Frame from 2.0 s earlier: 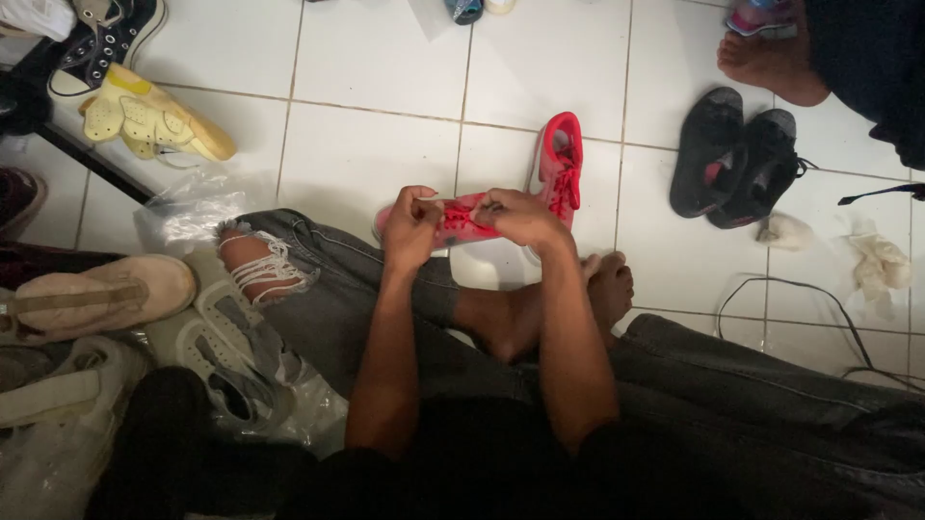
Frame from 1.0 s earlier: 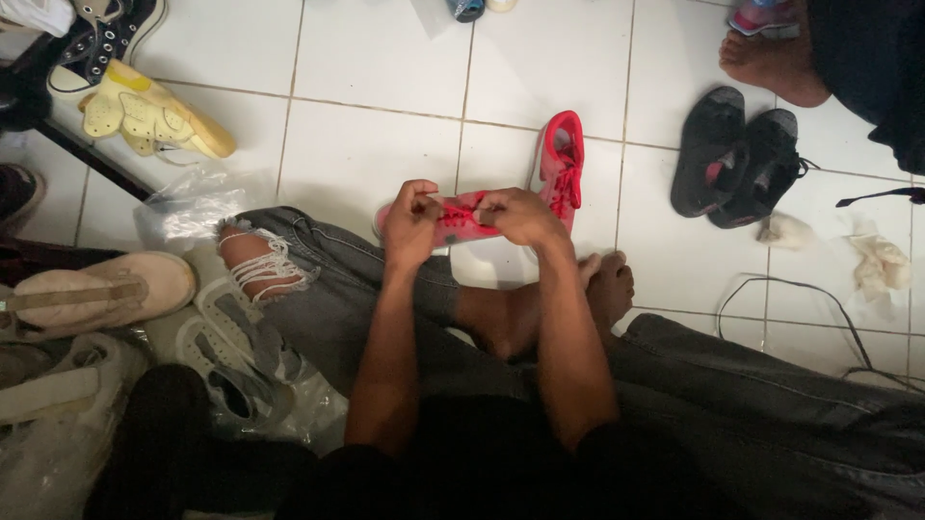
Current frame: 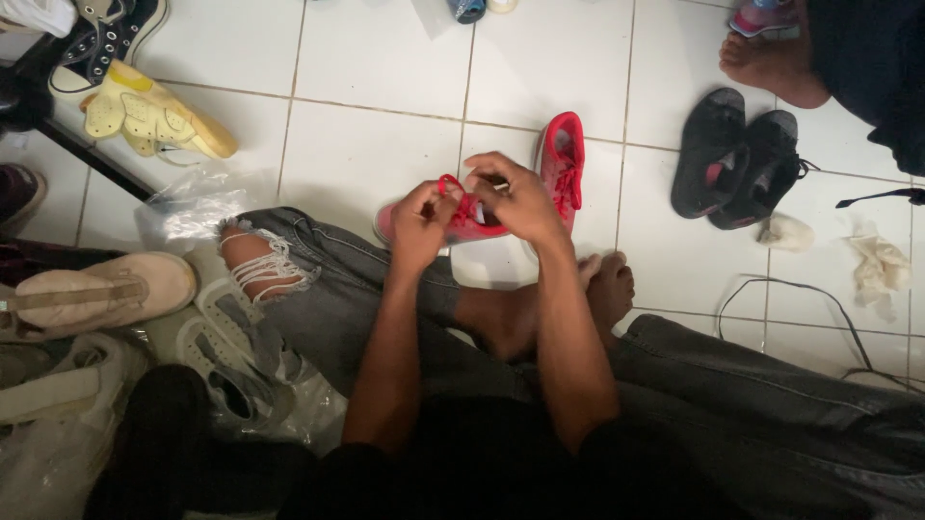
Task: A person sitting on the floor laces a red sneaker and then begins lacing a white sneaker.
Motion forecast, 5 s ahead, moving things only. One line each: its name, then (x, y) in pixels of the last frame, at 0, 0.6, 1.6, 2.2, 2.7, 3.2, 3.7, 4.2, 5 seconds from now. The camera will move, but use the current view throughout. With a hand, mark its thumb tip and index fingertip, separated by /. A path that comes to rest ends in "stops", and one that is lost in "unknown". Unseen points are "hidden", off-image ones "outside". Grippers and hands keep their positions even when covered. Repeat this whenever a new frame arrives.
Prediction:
left hand: (457, 197)/(457, 192) (424, 182)/(426, 182) (393, 187)/(401, 179) (449, 206)/(447, 207) (445, 203)/(444, 202) (459, 198)/(460, 192) (454, 196)/(454, 193) (456, 198)/(459, 198) (463, 209)/(462, 205)
right hand: (473, 184)/(465, 163) (459, 205)/(452, 195) (467, 202)/(461, 195) (468, 201)/(462, 194) (467, 197)/(461, 192) (467, 204)/(459, 198) (466, 214)/(462, 194) (464, 208)/(465, 195) (467, 209)/(464, 201)

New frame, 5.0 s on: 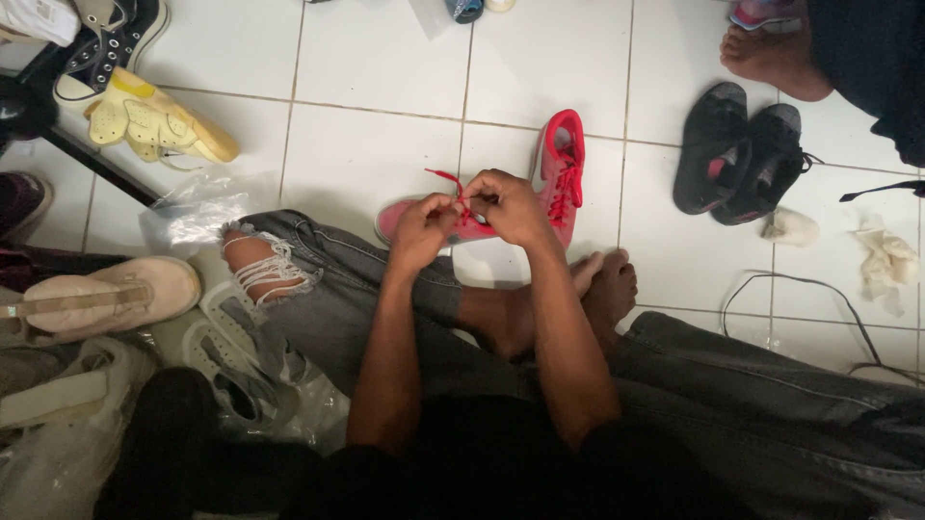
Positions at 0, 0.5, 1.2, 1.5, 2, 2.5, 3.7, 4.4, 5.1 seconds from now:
red sneaker: (460, 222) (461, 223) (457, 219) (456, 220) (458, 218) (456, 220) (454, 218) (462, 217) (458, 200)
left hand: (462, 209)/(461, 205) (457, 203)/(463, 210) (429, 206)/(438, 191) (442, 211)/(446, 203) (440, 204)/(441, 196) (436, 204)/(437, 199) (427, 194)/(426, 190) (455, 209)/(450, 205) (446, 193)/(447, 183)
right hand: (466, 209)/(463, 201) (467, 218)/(467, 206) (475, 218)/(479, 212) (480, 214)/(479, 205) (479, 225)/(483, 219) (481, 212)/(484, 201) (470, 222)/(468, 228) (472, 207)/(474, 217) (474, 191)/(478, 196)

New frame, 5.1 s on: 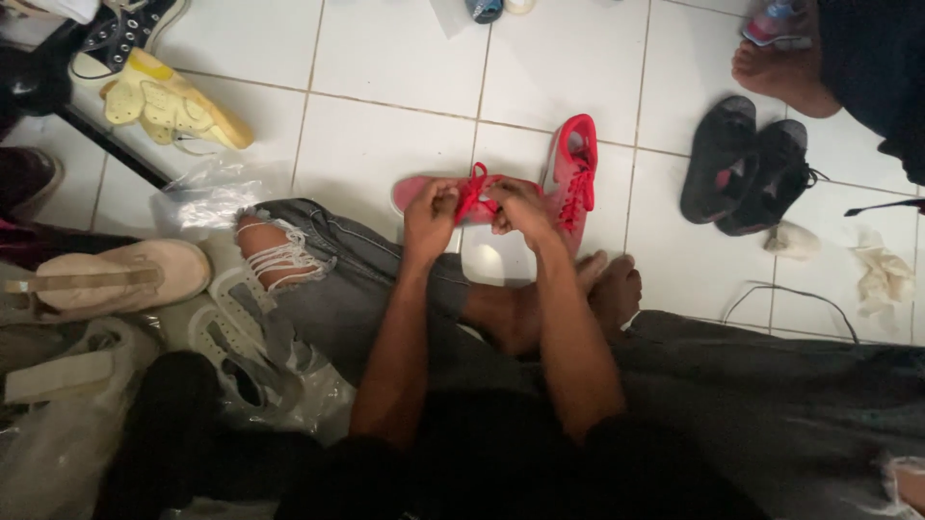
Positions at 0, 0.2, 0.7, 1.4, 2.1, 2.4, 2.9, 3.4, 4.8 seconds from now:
red sneaker: (468, 201) (470, 199) (475, 191) (538, 173) (568, 180) (559, 177) (513, 193) (549, 145) (620, 119)
red sneaker: (571, 181) (571, 181) (571, 181) (571, 181) (571, 181) (611, 103) (493, 112) (497, 95) (563, 143)
left hand: (458, 193)/(459, 183) (436, 192)/(436, 181) (450, 206)/(445, 189) (310, 332)/(292, 318) (350, 342)/(317, 331) (350, 401)/(322, 391) (338, 333)/(316, 325) (329, 292)/(318, 284) (477, 234)/(466, 228)
right hand: (486, 192)/(489, 197) (486, 187)/(489, 189) (488, 170)/(493, 173) (540, 128)/(559, 148) (611, 122)/(628, 144) (564, 134)/(592, 133) (477, 180)/(462, 166) (501, 149)/(499, 144) (570, 201)/(580, 187)

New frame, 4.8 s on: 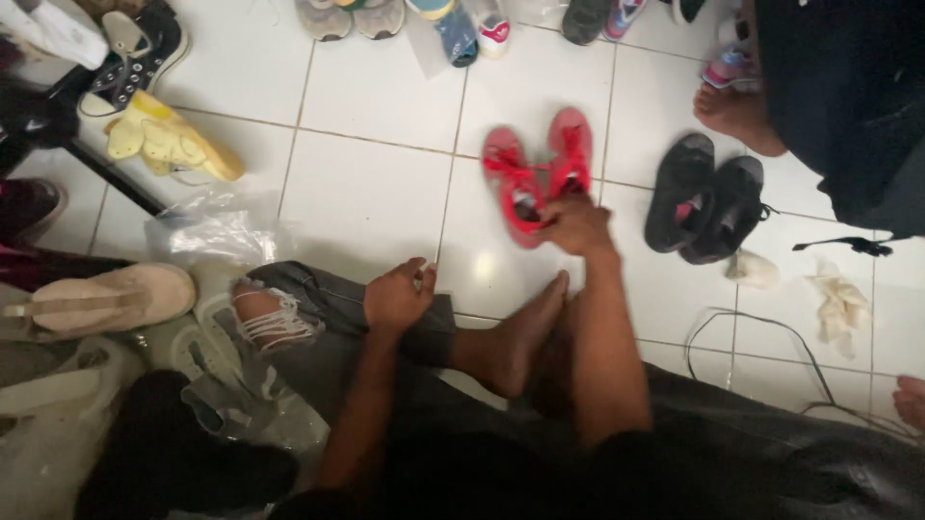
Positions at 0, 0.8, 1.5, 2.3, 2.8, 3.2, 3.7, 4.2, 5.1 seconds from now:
red sneaker: (569, 162) (651, 182) (643, 184) stops
red sneaker: (513, 185) (597, 187) stops
white and grey sneaker: (199, 368) (199, 368) (199, 368) (199, 368) (184, 371) (149, 371) (374, 209) (445, 247) (443, 243)
white and grey sneaker: (231, 329) (231, 329) (231, 329) (231, 329) (217, 345) (183, 350) (432, 205) (496, 232) (492, 220)
left hand: (433, 270)/(424, 262) (436, 276)/(427, 271) (309, 327)/(310, 318) (237, 369)/(193, 375) (202, 390)/(207, 395) (127, 419)/(131, 407) (381, 255)/(384, 237) (444, 280)/(439, 263) (441, 295)/(434, 298)
right hand: (528, 237)/(540, 222) (592, 223)/(621, 223) (480, 261)/(514, 244) (446, 275)/(487, 249) (446, 275)/(488, 250) (454, 271)/(492, 250) (478, 207)/(470, 210) (505, 226)/(518, 220) (471, 280)/(476, 265)

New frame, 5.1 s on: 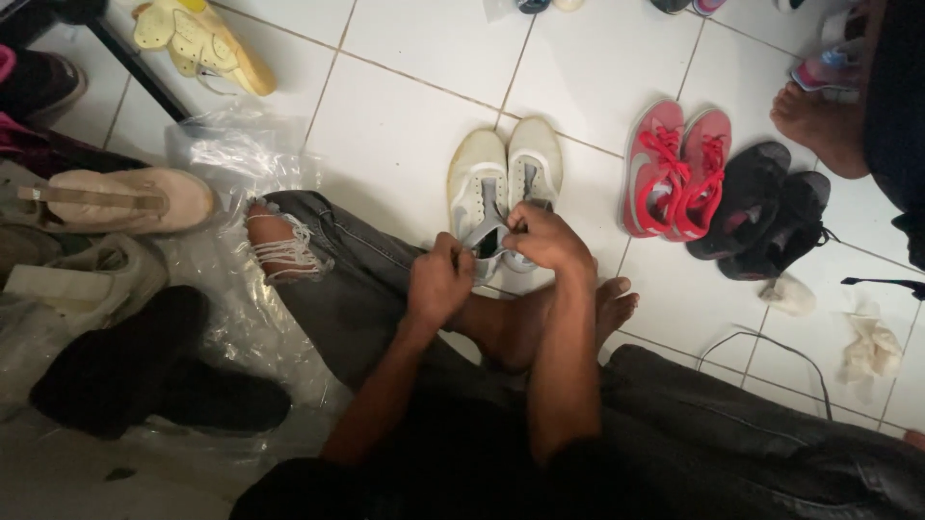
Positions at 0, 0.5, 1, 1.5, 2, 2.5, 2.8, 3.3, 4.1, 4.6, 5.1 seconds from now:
white and grey sneaker: (477, 199) (477, 198) (478, 194) (483, 201) (479, 208) (479, 208) (479, 208) (441, 192) (488, 206) (483, 196) (483, 196)
white shoelace: hidden hidden hidden (480, 246) (433, 216) (416, 182) (420, 199) (392, 218) (431, 223) (444, 220) (472, 186)
left hand: (466, 253)/(457, 254) (483, 255)/(483, 253) (480, 246)/(478, 255) (480, 244)/(488, 239) (414, 173)/(415, 164) (409, 167)/(414, 157) (401, 163)/(413, 155) (359, 181)/(376, 172) (456, 235)/(458, 231) (449, 203)/(450, 196) (417, 189)/(419, 205)
right hand: (499, 244)/(507, 228) (492, 243)/(504, 229) (498, 253)/(504, 238) (514, 229)/(548, 220) (530, 227)/(553, 214) (568, 209)/(578, 197) (489, 230)/(518, 227) (512, 201)/(485, 183) (499, 164)/(478, 153) (453, 224)/(452, 200) (528, 181)/(529, 172)

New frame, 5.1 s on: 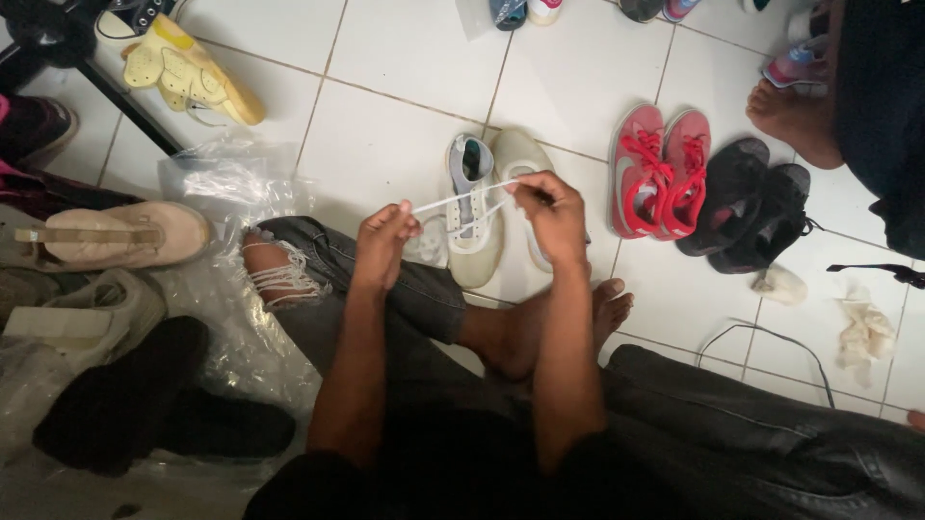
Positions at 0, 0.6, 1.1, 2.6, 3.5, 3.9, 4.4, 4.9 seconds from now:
white shoelace: (460, 198) (474, 184) (422, 253) (464, 265) (467, 259) stops
left hand: (406, 205)/(409, 219) (373, 193)/(383, 217) (374, 192)/(385, 210) (444, 223)/(453, 198) (428, 221)/(445, 208) (440, 230)/(448, 218) (461, 229)/(461, 221) (455, 229)/(455, 222)
right hand: (514, 189)/(514, 180) (583, 166)/(574, 161) (486, 250)/(478, 247) (476, 187)/(487, 180) (496, 188)/(499, 179) (469, 224)/(466, 216) (469, 228)/(467, 225) (467, 227)/(463, 225)

